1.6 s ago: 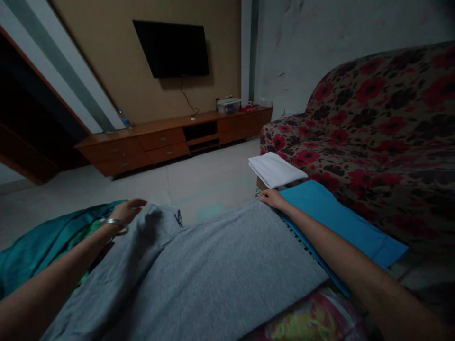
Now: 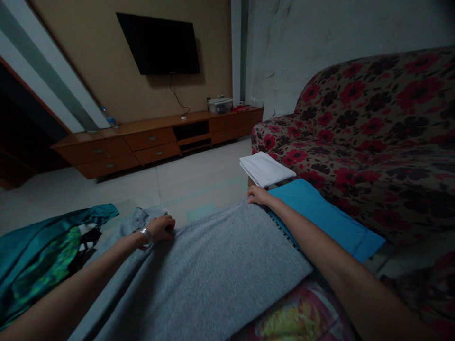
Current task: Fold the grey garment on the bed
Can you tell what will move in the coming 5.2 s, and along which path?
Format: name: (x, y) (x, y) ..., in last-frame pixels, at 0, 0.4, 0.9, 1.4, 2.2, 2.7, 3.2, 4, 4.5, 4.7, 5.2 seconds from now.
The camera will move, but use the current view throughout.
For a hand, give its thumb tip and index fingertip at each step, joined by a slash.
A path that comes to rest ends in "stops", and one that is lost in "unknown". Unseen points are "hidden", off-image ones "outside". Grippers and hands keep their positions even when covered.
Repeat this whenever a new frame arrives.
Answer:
grey T-shirt: (193, 274) (193, 272) (192, 272) (183, 276) outside hidden hidden (192, 305) (188, 272) (186, 279) (175, 292)
left hand: (169, 236)/(170, 232) (169, 236)/(171, 232) (169, 236)/(171, 235) (166, 239)/(157, 237) (44, 339)/(61, 299) unknown
right hand: (249, 202)/(248, 198) (246, 198)/(246, 196) (246, 203)/(245, 200) (251, 196)/(252, 196) (346, 249)/(324, 243) unknown

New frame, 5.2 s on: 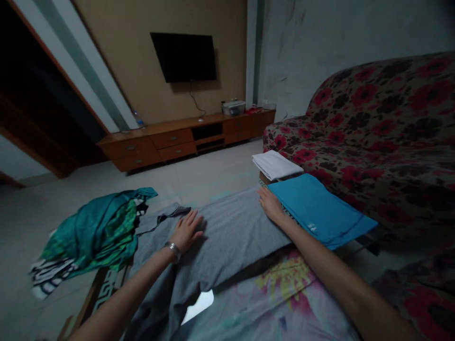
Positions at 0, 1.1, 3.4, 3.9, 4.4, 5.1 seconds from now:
grey T-shirt: (206, 242) (202, 284) (177, 302) (192, 278) (189, 310) (173, 327)
left hand: (200, 231)/(201, 218) outside outside unknown

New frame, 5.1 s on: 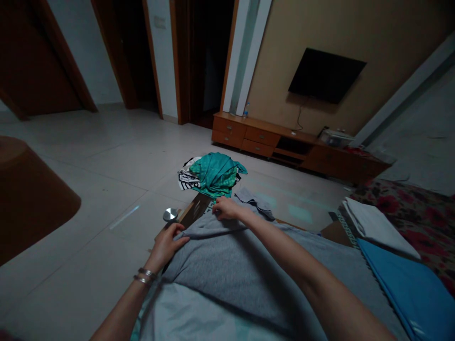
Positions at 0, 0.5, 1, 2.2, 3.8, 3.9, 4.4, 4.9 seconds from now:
grey T-shirt: (259, 265) (254, 266) (263, 269) (259, 264) (266, 256) (265, 258) (265, 262) (267, 265)
left hand: (189, 237)/(184, 230) (186, 234)/(182, 229) (225, 231)/(227, 220) unknown
right hand: (219, 218)/(215, 213) (217, 205)/(218, 201) (260, 210)/(261, 199) (246, 191)/(248, 189) (265, 189)/(266, 191) (266, 197)/(268, 198) (281, 206)/(279, 206) (259, 218)/(254, 215)

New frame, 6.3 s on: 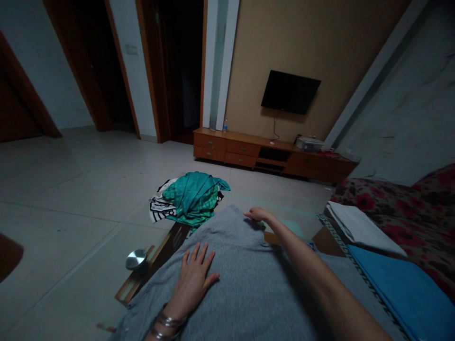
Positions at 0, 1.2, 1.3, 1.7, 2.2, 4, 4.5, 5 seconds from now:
grey T-shirt: (252, 292) (250, 288) (251, 289) (254, 304) (287, 319) (267, 306) (272, 307) (273, 310)
left hand: (216, 273)/(216, 252) (214, 272)/(213, 249) (215, 271)/(214, 250) (213, 258)/(211, 251) (205, 240)/(206, 247) unknown
right hand: (245, 215)/(252, 220) (231, 207)/(231, 205) (231, 206)/(231, 201) (233, 203)/(231, 194) outside (262, 243)/(264, 236) (265, 243)/(265, 237) (260, 253)/(256, 242)

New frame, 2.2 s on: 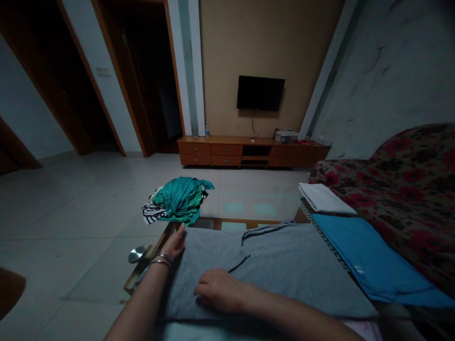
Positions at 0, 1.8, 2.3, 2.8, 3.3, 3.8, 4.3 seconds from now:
grey T-shirt: (252, 267) (247, 269) (250, 269) (250, 270) (249, 276) (252, 277) (251, 263)
right hand: (203, 295)/(200, 292) (240, 224)/(241, 219) (241, 224)/(242, 220) (238, 232)/(235, 225) (240, 241)/(237, 231) (245, 255)/(240, 245) (307, 266)/(302, 256)

